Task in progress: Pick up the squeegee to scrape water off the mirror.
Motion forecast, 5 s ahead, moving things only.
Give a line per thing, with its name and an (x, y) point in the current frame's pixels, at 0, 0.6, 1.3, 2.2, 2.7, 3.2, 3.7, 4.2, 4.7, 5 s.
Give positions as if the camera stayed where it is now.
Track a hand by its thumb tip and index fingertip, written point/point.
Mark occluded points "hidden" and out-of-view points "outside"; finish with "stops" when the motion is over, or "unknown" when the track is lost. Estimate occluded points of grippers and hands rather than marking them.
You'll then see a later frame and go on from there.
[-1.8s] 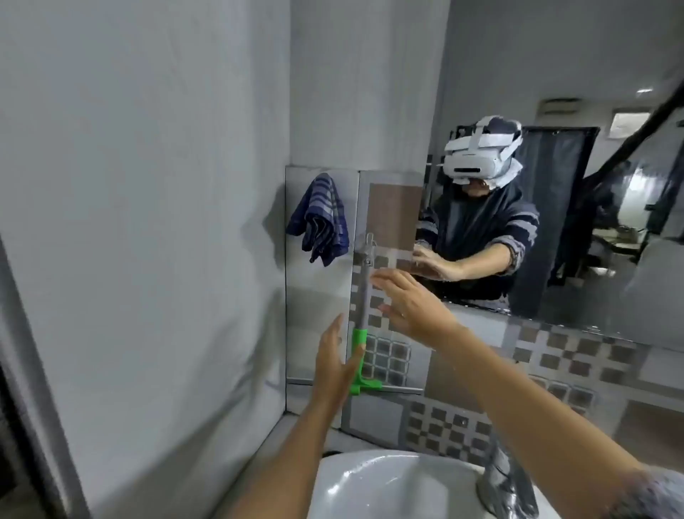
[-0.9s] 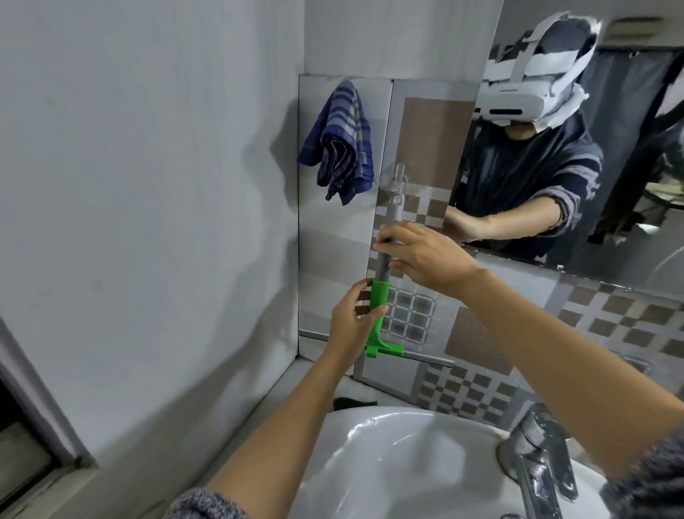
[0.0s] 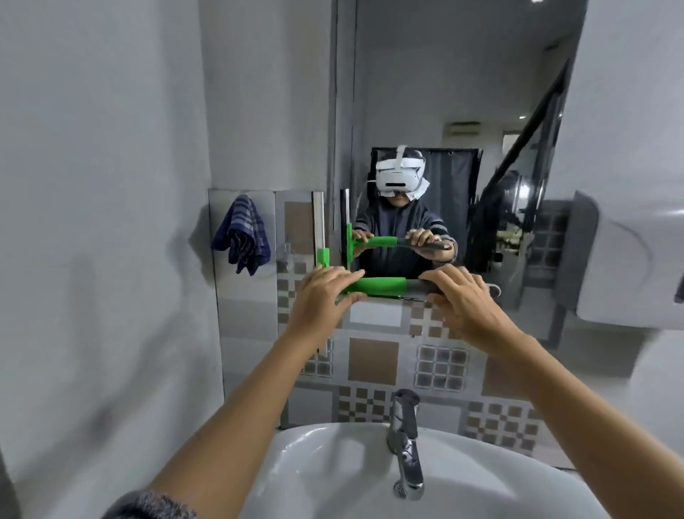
green and gray squeegee: (374, 286) (422, 191) (386, 49) (409, 43) (485, 40) (546, 48) (566, 80) (520, 118) (458, 140) (421, 153)
left hand: (363, 293)/(359, 267) (408, 201)/(412, 176) (364, 200)/(331, 170) (365, 198)/(331, 172) (361, 205)/(331, 173) (363, 205)/(333, 174) (364, 202)/(333, 172) (364, 204)/(331, 169) (350, 215)/(330, 168) (347, 216)/(329, 169)
right hand: (429, 295)/(420, 277) (444, 210)/(435, 181) (398, 56)/(396, 39) (427, 41)/(418, 27) (504, 43)/(496, 26) (567, 56)/(558, 39) (579, 102)/(576, 88) (510, 135)/(514, 139) (447, 146)/(446, 163) (413, 157)/(412, 171)

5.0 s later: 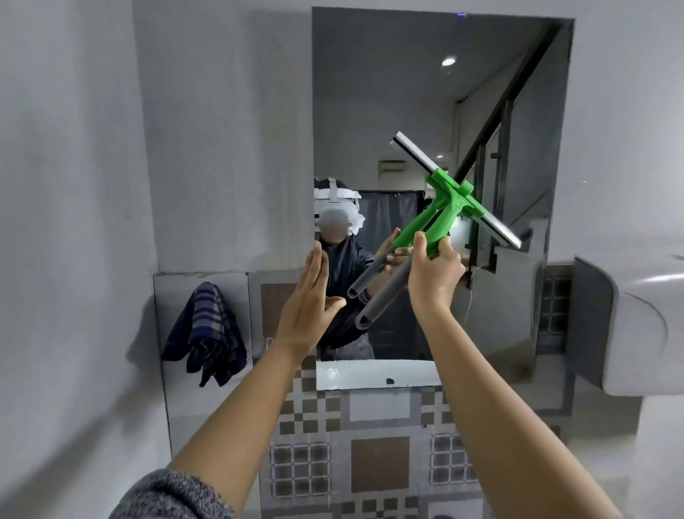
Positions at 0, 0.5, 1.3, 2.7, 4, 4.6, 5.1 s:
green and gray squeegee: (438, 231) (404, 241) (408, 260) (537, 282) (421, 339) (415, 337) (397, 352)
left hand: (344, 299)/(321, 246) (341, 298)/(321, 250) (346, 317)/(325, 281) (353, 323)/(326, 287) (337, 337)/(323, 295) (319, 283)/(314, 249) (319, 261)/(315, 225)
right hand: (425, 234)/(422, 247) (388, 249)/(393, 258) (409, 279)/(424, 255) (542, 298)/(548, 271) (405, 340)/(410, 360) (400, 351)/(416, 347) (382, 372)/(409, 351)

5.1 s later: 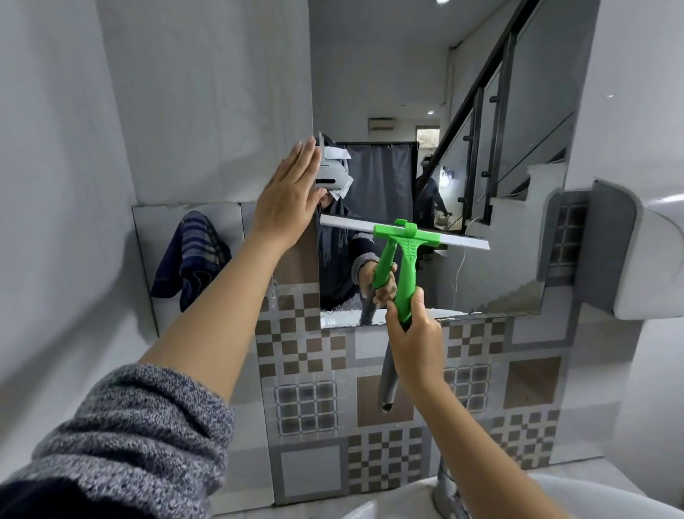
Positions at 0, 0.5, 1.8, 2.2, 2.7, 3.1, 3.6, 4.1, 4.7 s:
green and gray squeegee: (406, 284) (409, 301) (536, 320) (526, 332) (496, 339) (444, 349) (403, 359) (396, 371) (399, 376)
left hand: (320, 187)/(314, 145) (329, 192)/(315, 151) (346, 204)/(323, 174) (347, 206)/(325, 167) (345, 209)/(326, 164) (337, 214)/(323, 168) (334, 220)/(323, 176) (331, 218)/(319, 178) (332, 225)/(322, 181)
right hand: (391, 304)/(419, 282) (410, 333)/(421, 300) (542, 338)/(549, 312) (521, 346)/(522, 340) (490, 347)/(481, 362) (433, 358)/(429, 368) (393, 376)/(404, 369) (390, 391)/(408, 369) (397, 403)/(412, 379)

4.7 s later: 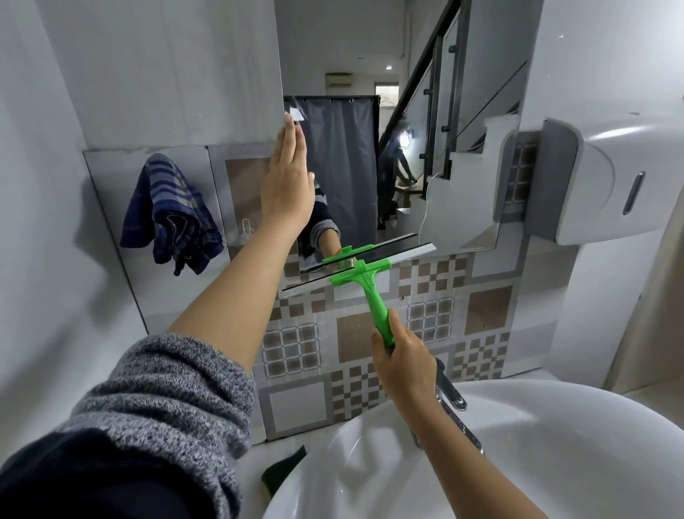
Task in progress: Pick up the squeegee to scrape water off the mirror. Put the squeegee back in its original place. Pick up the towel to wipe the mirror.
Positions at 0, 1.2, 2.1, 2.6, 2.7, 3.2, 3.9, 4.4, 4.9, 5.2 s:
green and gray squeegee: (377, 307) (397, 231) (263, 335) (246, 365) (245, 369) (252, 363) (262, 354) (268, 345) stops
blue plaid towel: (169, 214) (169, 214) (169, 214) (169, 214) (169, 214) (169, 214) (169, 214) (169, 214) (172, 209) (187, 185)
left hand: (305, 168)/(293, 120) (381, 248)/(368, 223) (260, 358)/(260, 353) (257, 383)/(256, 358) (260, 389)/(256, 364) (266, 380)/(256, 354) (268, 370)/(255, 352) (129, 180)/(111, 164) (153, 183)/(158, 158) (159, 150)/(155, 133)
right hand: (376, 330)/(388, 309) (415, 234)/(416, 198) (274, 293)/(303, 248) (243, 340)/(262, 284) (242, 347)/(260, 291) (249, 342)/(262, 291) (255, 335)/(264, 289) (194, 174)/(191, 155) (171, 177)/(167, 152) (193, 149)/(184, 116)

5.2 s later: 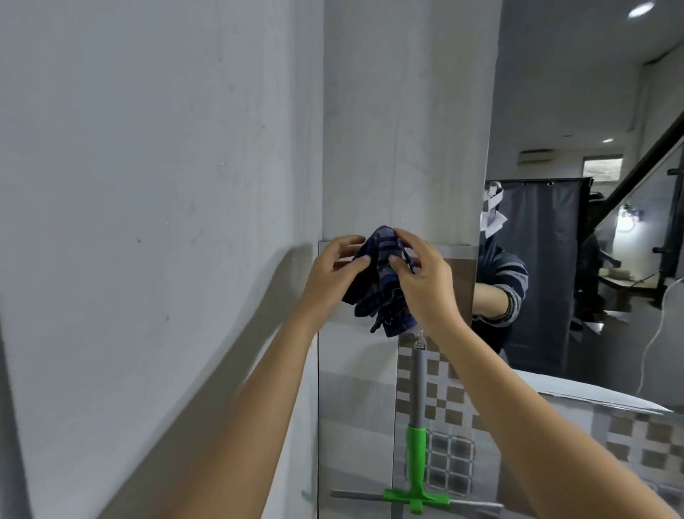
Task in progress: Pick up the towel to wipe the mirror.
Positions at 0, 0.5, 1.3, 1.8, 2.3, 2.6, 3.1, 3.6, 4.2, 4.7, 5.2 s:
blue plaid towel: (383, 280) (497, 364) (664, 500) outside outside outside outside (600, 85) (605, 39) (601, 52) (598, 62)
left hand: (370, 252)/(370, 238) (490, 310)/(484, 295) (663, 455)/(666, 401) outside outside (664, 365)/(648, 330) (660, 145)/(654, 134) (567, 43)/(575, 25) (571, 18)/outside (571, 52)/outside (572, 52)/outside
right hand: (394, 253)/(393, 227) (516, 328)/(501, 290) outside/(678, 455) outside outside outside outside (641, 31)/(624, 27) outside (631, 10)/outside (657, 39)/(623, 40)

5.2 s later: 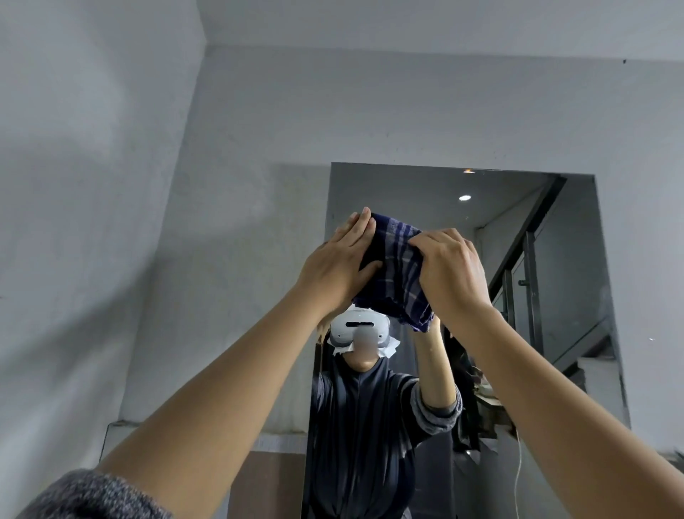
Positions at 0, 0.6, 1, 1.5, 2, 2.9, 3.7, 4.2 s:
blue plaid towel: (397, 270) (394, 269) (397, 235) (385, 217) (506, 218) (381, 271) (564, 331) (533, 377)
left hand: (380, 255)/(372, 210) (353, 271)/(354, 230) (343, 287)/(336, 248) (344, 292)/(334, 253) (361, 282)/(352, 248) (337, 360)/(318, 321) (345, 373)/(317, 338) (348, 407)/(315, 356)
right hand: (437, 258)/(416, 252) (374, 263)/(399, 224) (369, 229)/(401, 190) (355, 213)/(375, 171) (484, 209)/(512, 172) (354, 267)/(379, 228) (538, 324)/(564, 286) (515, 356)/(564, 341)

